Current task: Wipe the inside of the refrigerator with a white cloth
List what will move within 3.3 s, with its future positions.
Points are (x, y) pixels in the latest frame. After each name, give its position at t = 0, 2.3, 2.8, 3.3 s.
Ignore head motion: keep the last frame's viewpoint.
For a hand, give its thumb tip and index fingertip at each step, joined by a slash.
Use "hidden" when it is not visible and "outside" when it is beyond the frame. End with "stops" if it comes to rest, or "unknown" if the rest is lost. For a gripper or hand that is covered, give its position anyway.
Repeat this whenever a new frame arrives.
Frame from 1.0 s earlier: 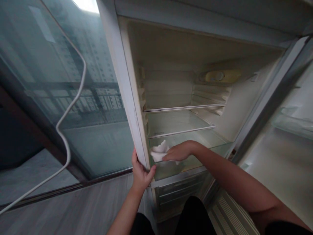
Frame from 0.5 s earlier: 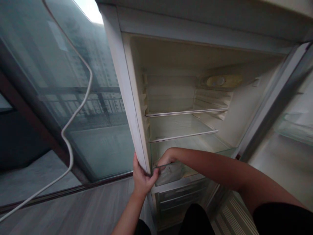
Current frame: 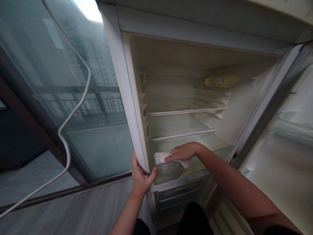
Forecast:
white cloth: (165, 159) (186, 153) stops
right hand: (167, 162)/(180, 166) (183, 153)/(191, 160) stops

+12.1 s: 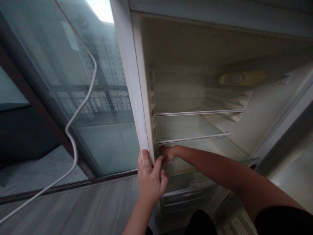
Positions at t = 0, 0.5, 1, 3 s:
left hand: (161, 170)/(163, 158) (161, 169)/(162, 158) (160, 167)/(162, 158) (155, 156)/(142, 146)

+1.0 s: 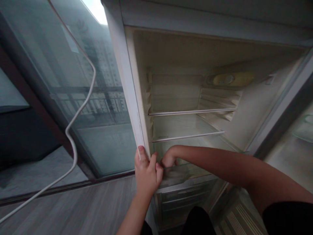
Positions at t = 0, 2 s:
left hand: (156, 163)/(158, 155) (151, 153)/(138, 144)

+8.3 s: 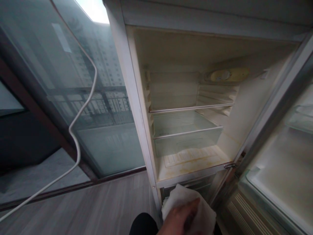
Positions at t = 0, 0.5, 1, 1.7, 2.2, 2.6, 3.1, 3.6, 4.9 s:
white cloth: (190, 208) (187, 165) (185, 140) (194, 137) (206, 144) (175, 160) (171, 167) (210, 150) (190, 161)
left hand: outside/(201, 203) (158, 166)/(141, 153) (157, 164)/(146, 155) (156, 164)/(147, 157) (156, 163)/(147, 157) (157, 163)/(146, 157) (157, 163)/(147, 157) (157, 162)/(148, 158) (159, 168)/(150, 162)

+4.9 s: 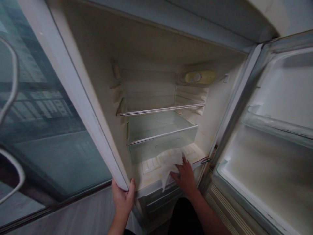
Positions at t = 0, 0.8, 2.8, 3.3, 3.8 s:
white cloth: (170, 163) (187, 162) hidden hidden (214, 234)
right hand: (172, 173)/(174, 166) (183, 168)/(181, 160) unknown

